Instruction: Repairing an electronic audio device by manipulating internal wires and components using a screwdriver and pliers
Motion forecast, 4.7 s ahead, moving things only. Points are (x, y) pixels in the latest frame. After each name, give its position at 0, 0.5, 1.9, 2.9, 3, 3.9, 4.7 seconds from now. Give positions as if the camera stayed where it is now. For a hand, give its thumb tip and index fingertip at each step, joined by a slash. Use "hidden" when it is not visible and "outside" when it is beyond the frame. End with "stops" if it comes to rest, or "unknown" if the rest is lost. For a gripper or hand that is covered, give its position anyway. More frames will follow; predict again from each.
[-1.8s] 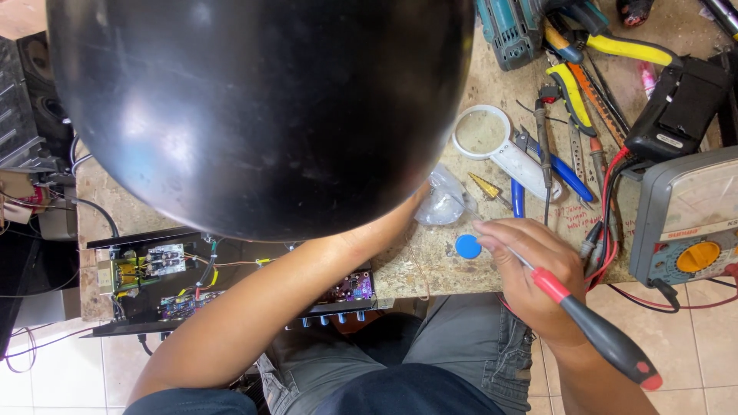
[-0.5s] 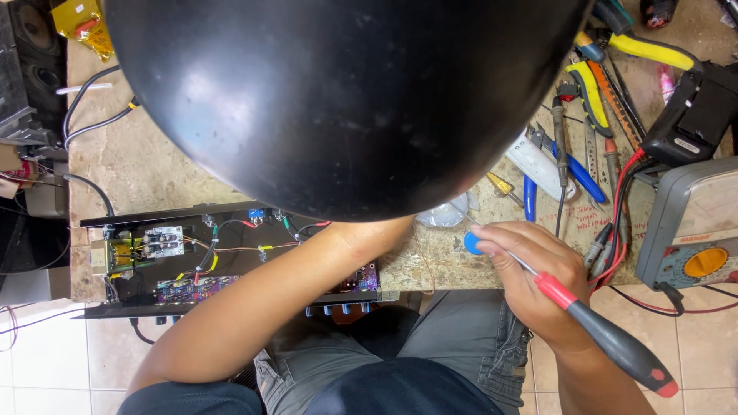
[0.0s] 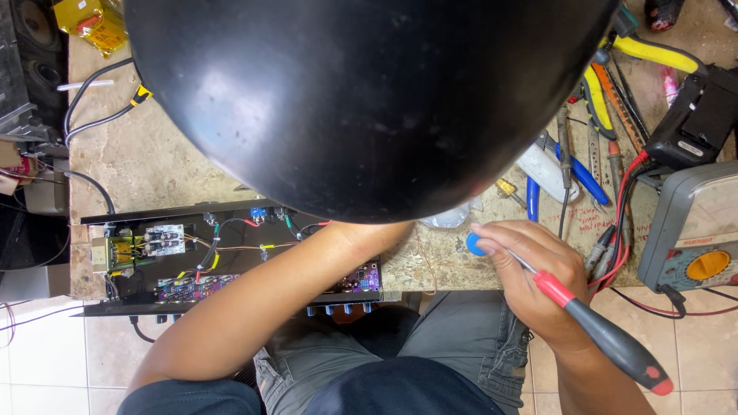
red and black screwdriver: (553, 288) (541, 273) (549, 282) (531, 256) (536, 260) (543, 271) (559, 343)
left hand: (368, 193)/(365, 202) (368, 195)/(366, 203) (371, 192)/(371, 198) (367, 191)/(368, 196) (367, 190)/(369, 195) (396, 173)/(399, 178) (431, 167)/(433, 167)
right hand: (480, 246)/(474, 228) (480, 226)/(467, 219) (485, 230)/(474, 220) (477, 217)/(463, 214) (477, 218)/(464, 213) (485, 226)/(472, 222) (524, 272)/(509, 260)

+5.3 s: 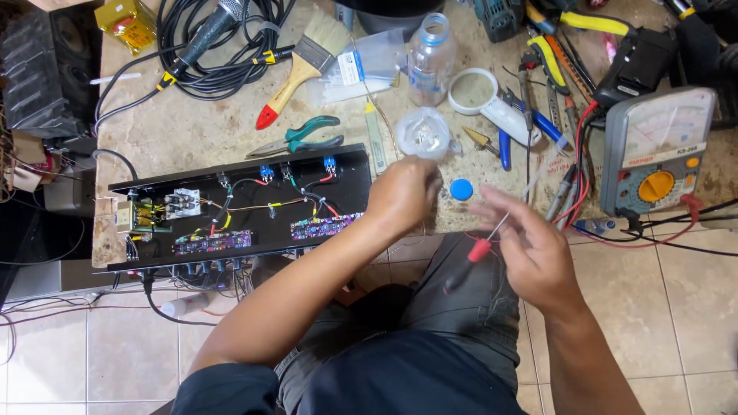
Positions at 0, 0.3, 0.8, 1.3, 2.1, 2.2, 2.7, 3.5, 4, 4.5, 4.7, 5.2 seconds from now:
red and black screwdriver: (481, 248) (498, 284) (462, 215) (450, 216) (465, 214) (465, 214) (471, 206) (475, 206) (487, 179) (460, 166) (463, 162) (474, 144)
tiny metal fastener: hidden hidden (422, 158) (424, 175) (438, 169) (439, 169) (447, 165) (449, 164) (449, 160) (432, 157) (361, 167) (242, 211)
left hand: (436, 185)/(432, 184) (427, 172)/(426, 171) (418, 166)/(425, 152) (419, 174)/(426, 167) (434, 170)/(438, 166) (435, 170)/(439, 166) (444, 162)/(444, 162) (448, 159)/(447, 163) (450, 158)/(449, 164) (432, 157)/(430, 167) (356, 174)/(362, 167) (237, 215)/(240, 211)
right hand: (503, 226)/(483, 194) (509, 247)/(504, 219) (472, 233)/(464, 221) (460, 229)/(453, 219) (471, 226)/(467, 219) (474, 226)/(473, 220) (477, 222)/(473, 213) (481, 219)/(477, 209) (484, 196)/(477, 182) (455, 178)/(457, 172) (459, 179)/(459, 174) (464, 159)/(481, 168)

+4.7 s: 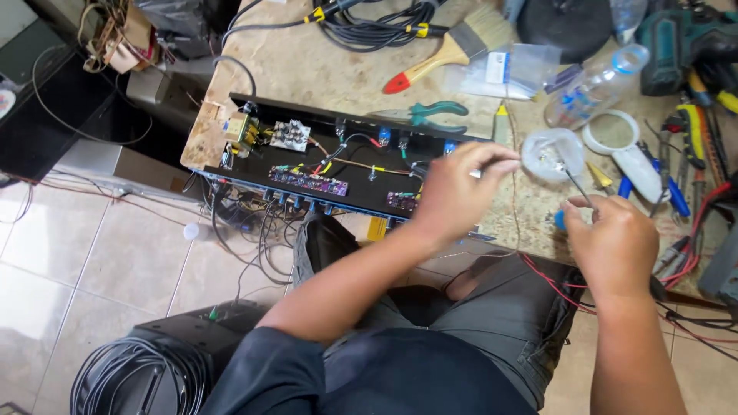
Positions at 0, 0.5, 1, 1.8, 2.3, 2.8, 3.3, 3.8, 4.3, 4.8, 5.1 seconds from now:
red and black screwdriver: (583, 194) (615, 180) (616, 207) (617, 242) (590, 215) stops
green-handled needle-nose pliers: (419, 114) (419, 114) (419, 114) (419, 114) (419, 114) (419, 114) (419, 114) (419, 114) (421, 92) (505, 141) (477, 187)
tiny metal fastener: (519, 160) (369, 160) (343, 146) (341, 149) (354, 141) (336, 144) (339, 134) (295, 121) (302, 139) hidden hidden
left hand: (514, 164)/(517, 161) (364, 162)/(366, 160) (340, 148)/(339, 143) (338, 153)/(335, 146) (349, 143)/(351, 135) (331, 148)/(329, 138) (334, 138)/(333, 127) (293, 130)/(280, 111) (301, 144)/(299, 135) (357, 193)/(381, 190) (363, 194)/(390, 196)
right hand: (573, 208)/(575, 203) (606, 189)/(612, 204) (517, 158)/(506, 128) (623, 166)/(665, 132) (608, 149)/(613, 138) (617, 195)/(622, 185) (685, 179)/(690, 174) (510, 127)/(510, 124) (433, 94)/(440, 91) (510, 167)/(510, 156) (484, 212)/(484, 207)

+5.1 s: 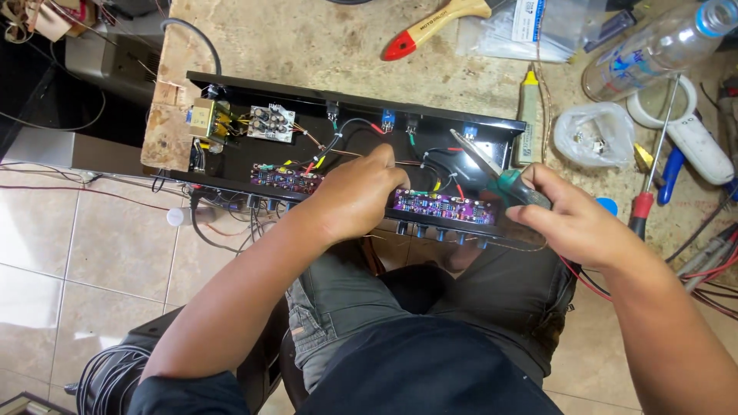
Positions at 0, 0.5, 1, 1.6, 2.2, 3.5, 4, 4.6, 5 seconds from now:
green-handled needle-nose pliers: (507, 182) (506, 178) (519, 177) (549, 198) (493, 198) (452, 192) (410, 182) (399, 179) (402, 181)
tiny metal fastener: hidden hidden hidden hidden (395, 173) (369, 184) (354, 185) hidden hidden
left hand: (370, 194)/(402, 192) (361, 195)/(399, 193) (359, 196)/(397, 194) (359, 199)/(396, 195) (386, 178)/(383, 162) (366, 189)/(360, 177) (318, 173)/(330, 159) (308, 183)/(345, 162) (318, 182)/(359, 158)
right hand: (514, 210)/(513, 203) (513, 206)/(518, 199) (522, 207)/(517, 198) (565, 211)/(575, 224) (489, 224)/(541, 227) (451, 212)/(502, 206) (418, 201)/(447, 195) (404, 199)/(432, 191) (406, 199)/(435, 191)

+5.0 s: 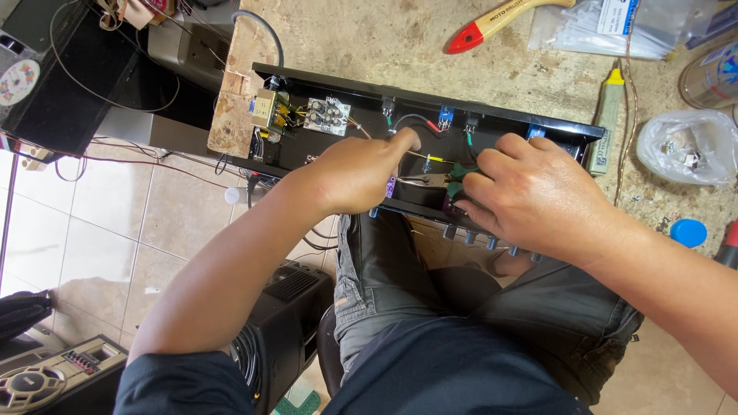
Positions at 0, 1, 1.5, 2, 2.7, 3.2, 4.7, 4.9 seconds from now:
left hand: (367, 176)/(411, 153) (369, 179)/(409, 160) (373, 177)/(412, 157) (378, 175)/(408, 158) (385, 172)/(401, 174) stops

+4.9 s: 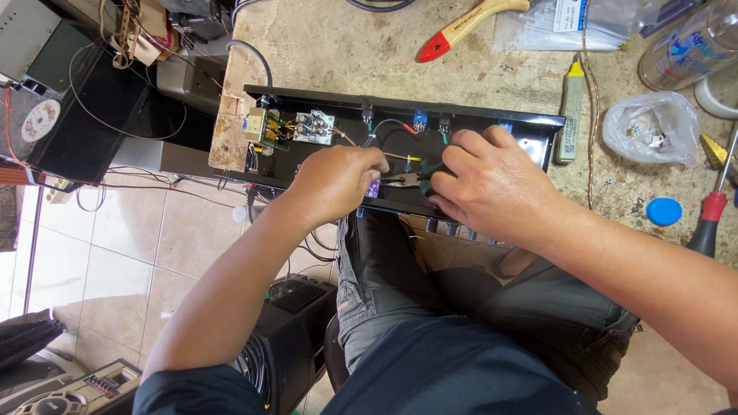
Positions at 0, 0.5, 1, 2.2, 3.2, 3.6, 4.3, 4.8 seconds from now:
red and black screwdriver: (714, 205) (714, 205) (714, 205) (714, 205) (714, 205) outside outside outside
green-handled needle-nose pliers: (424, 180) (425, 178) (496, 171) outside outside outside stops
left hand: (370, 174)/(383, 173) (370, 174)/(384, 174) (368, 176)/(381, 175) (391, 190)/(380, 166) (378, 212)/(378, 188) (426, 235)/(398, 181) (629, 193)/(625, 189) (649, 195)/(648, 194)
right hand: (432, 197)/(455, 189) (432, 195)/(455, 189) (493, 195)/(536, 196) outside outside (733, 242)/outside outside outside

